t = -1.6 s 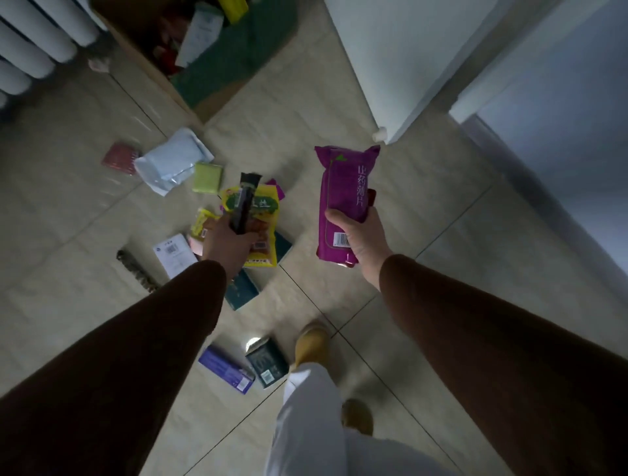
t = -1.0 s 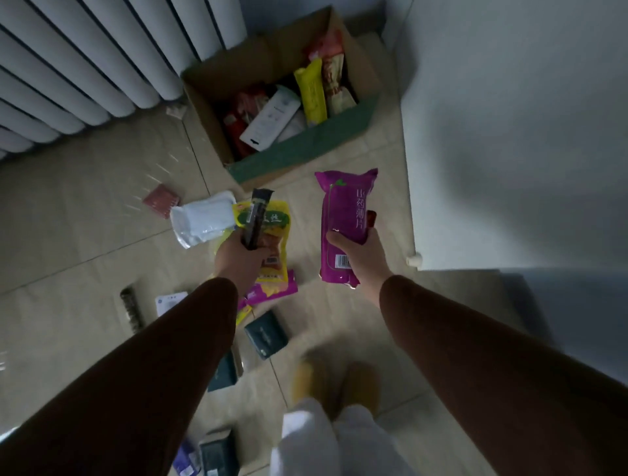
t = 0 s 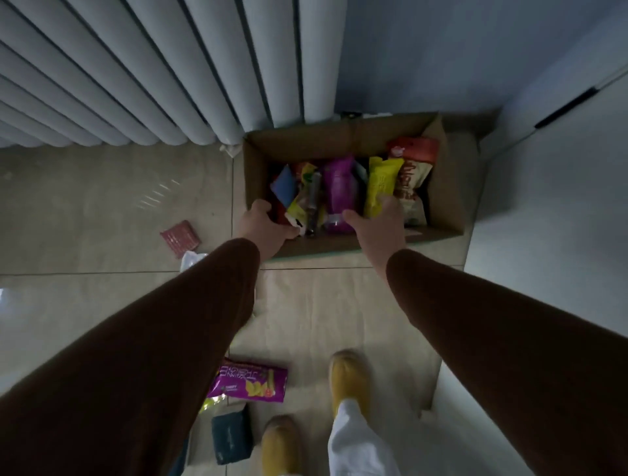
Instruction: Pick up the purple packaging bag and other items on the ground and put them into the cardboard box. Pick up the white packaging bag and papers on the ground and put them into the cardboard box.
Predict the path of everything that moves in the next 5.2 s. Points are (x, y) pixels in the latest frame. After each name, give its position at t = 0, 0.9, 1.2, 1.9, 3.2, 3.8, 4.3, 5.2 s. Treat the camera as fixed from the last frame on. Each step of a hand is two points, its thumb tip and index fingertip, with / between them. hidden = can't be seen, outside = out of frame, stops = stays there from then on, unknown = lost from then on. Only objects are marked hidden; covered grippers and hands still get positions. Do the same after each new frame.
white plastic packaging bag: (192, 260) (192, 260) (192, 260) (192, 260) (192, 260) (192, 260) (192, 260) (221, 277)
left hand: (299, 229)/(271, 206) outside outside outside outside outside (13, 274)/(46, 267) (208, 286)/(227, 262)
right hand: (339, 210)/(371, 200) (85, 471)/(87, 449) outside outside outside outside (34, 383)/(64, 383) (135, 382)/(155, 386)

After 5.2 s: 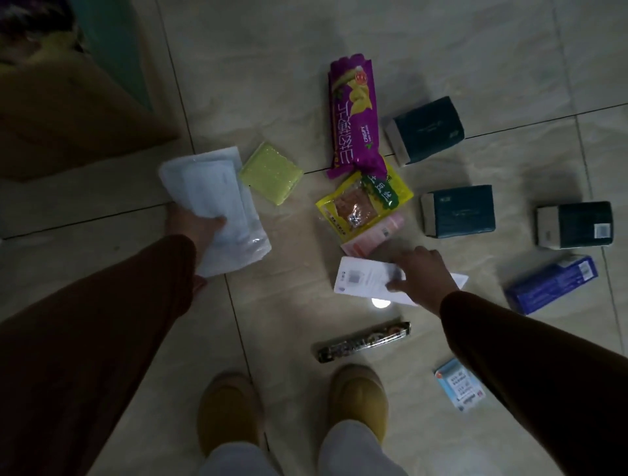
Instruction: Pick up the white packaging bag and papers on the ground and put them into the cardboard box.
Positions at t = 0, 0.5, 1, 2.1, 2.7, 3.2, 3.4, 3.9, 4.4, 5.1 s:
white plastic packaging bag: (216, 209) (180, 266) (188, 261) (291, 171) (320, 263) outside outside outside outside outside
white printed paper card: (392, 282) (375, 236) (361, 227) (362, 203) (554, 286) outside outside outside outside hidden
yellow snack packet: (363, 200) (363, 200) (363, 200) (346, 175) (483, 222) outside outside outside outside hidden
small pink tube: (373, 237) hidden hidden (393, 203) (581, 264) hidden hidden hidden hidden hidden
left hand: (229, 218)/(189, 205) (195, 255)/(165, 276) (201, 268)/(131, 287) (292, 178)/(279, 164) (320, 267)/(281, 233) outside/(562, 267) outside outside outside outside
right hand: (386, 287)/(387, 263) (376, 229)/(375, 240) (360, 224)/(367, 231) (357, 198)/(364, 200) (522, 265)/(507, 253) outside outside outside outside outside

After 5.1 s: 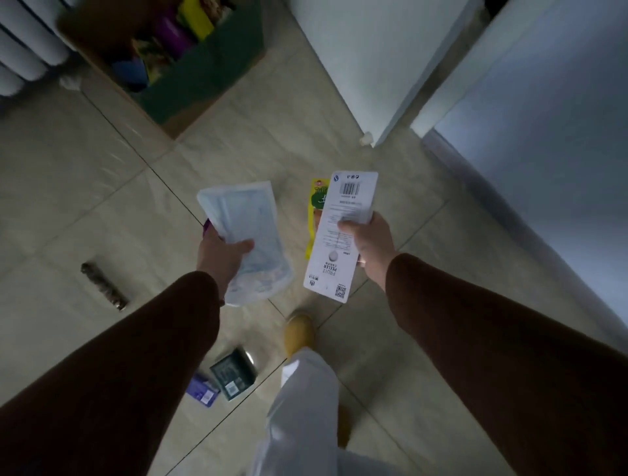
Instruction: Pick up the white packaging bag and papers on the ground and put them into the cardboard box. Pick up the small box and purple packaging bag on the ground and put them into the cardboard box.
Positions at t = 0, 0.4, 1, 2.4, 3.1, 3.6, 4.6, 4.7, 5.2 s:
white plastic packaging bag: (246, 241) (240, 193) (186, 117) (159, 40) stops
white printed paper card: (341, 236) (320, 176) (258, 84) (189, 24) stops
yellow snack packet: (318, 216) (293, 164) (228, 83) (213, 17) stops
blue-purple toothpaste box: (202, 390) (202, 390) (202, 390) (202, 390) (202, 390) (202, 390) (201, 382) (211, 377) (223, 365)
small orange box: (136, 363) (136, 363) (136, 363) (136, 363) (136, 363) (136, 363) (146, 349) (149, 346) (207, 306)
left hand: (254, 241)/(234, 227) (243, 162)/(222, 158) (164, 55)/(145, 54) (122, 250)/(89, 257) (172, 422)/(146, 433) (184, 420)/(163, 431) (211, 387)/(195, 396) (218, 380)/(210, 390) (233, 368)/(208, 382)
right hand: (339, 226)/(343, 219) (309, 137)/(313, 131) (222, 9)/(217, 0) (130, 177)/(115, 183) (140, 352)/(121, 353) (145, 373)/(133, 380) (163, 348)/(138, 340) (166, 347)/(144, 336) (210, 301)/(196, 302)

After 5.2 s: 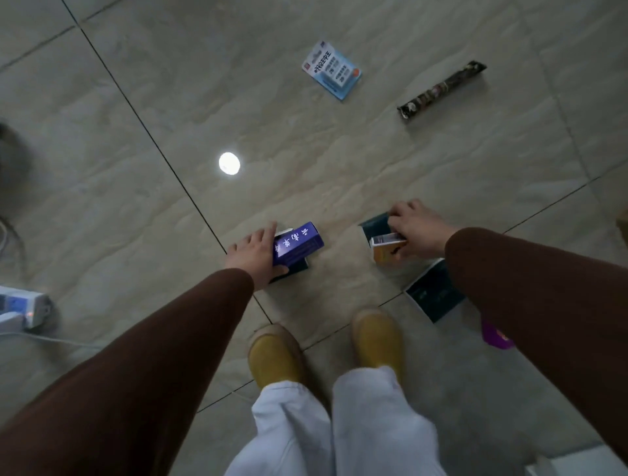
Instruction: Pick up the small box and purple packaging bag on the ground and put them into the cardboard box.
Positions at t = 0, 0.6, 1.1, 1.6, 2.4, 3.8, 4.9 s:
blue-purple toothpaste box: (291, 246) (291, 261) (453, 191) outside outside outside outside
small orange box: (389, 249) (402, 257) (622, 228) outside outside outside outside
dark green tissue pack: (289, 263) (300, 263) (477, 199) outside outside outside outside
dark green tissue pack: (379, 230) (399, 237) (624, 201) outside outside outside outside
dark green tissue pack: (435, 292) (435, 292) (435, 292) (435, 292) (435, 292) (435, 292) (448, 247)
purple snack bag: (496, 335) (496, 335) (496, 335) (496, 335) (496, 335) (496, 335) (565, 250)
left hand: (288, 267)/(273, 222) (314, 282)/(286, 262) (575, 240)/(488, 180) outside outside outside (453, 264)/(442, 245)
right hand: (397, 257)/(395, 230) (398, 268)/(414, 248) outside outside outside outside (537, 243)/(549, 216)

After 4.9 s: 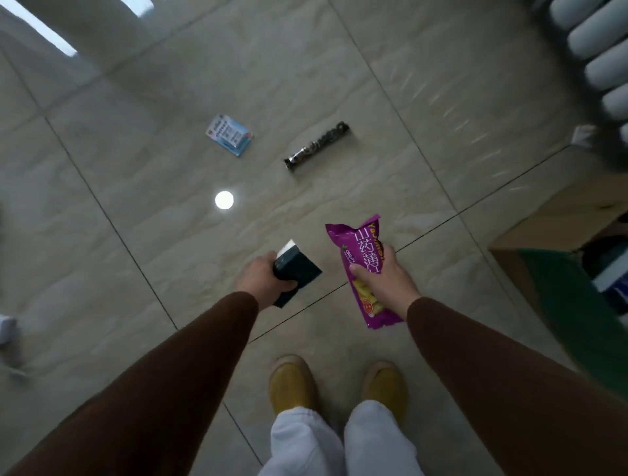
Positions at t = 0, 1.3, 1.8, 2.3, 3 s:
dark green tissue pack: (294, 272) (226, 157) (227, 164) (289, 71) outside
purple snack bag: (366, 272) (314, 164) (312, 171) (382, 113) outside
left hand: (292, 285)/(286, 270) (218, 156)/(243, 138) (224, 164)/(240, 147) (288, 82)/(285, 65) outside
right hand: (351, 267)/(375, 245) (315, 172)/(308, 151) (312, 182)/(317, 160) (363, 100)/(388, 116) outside

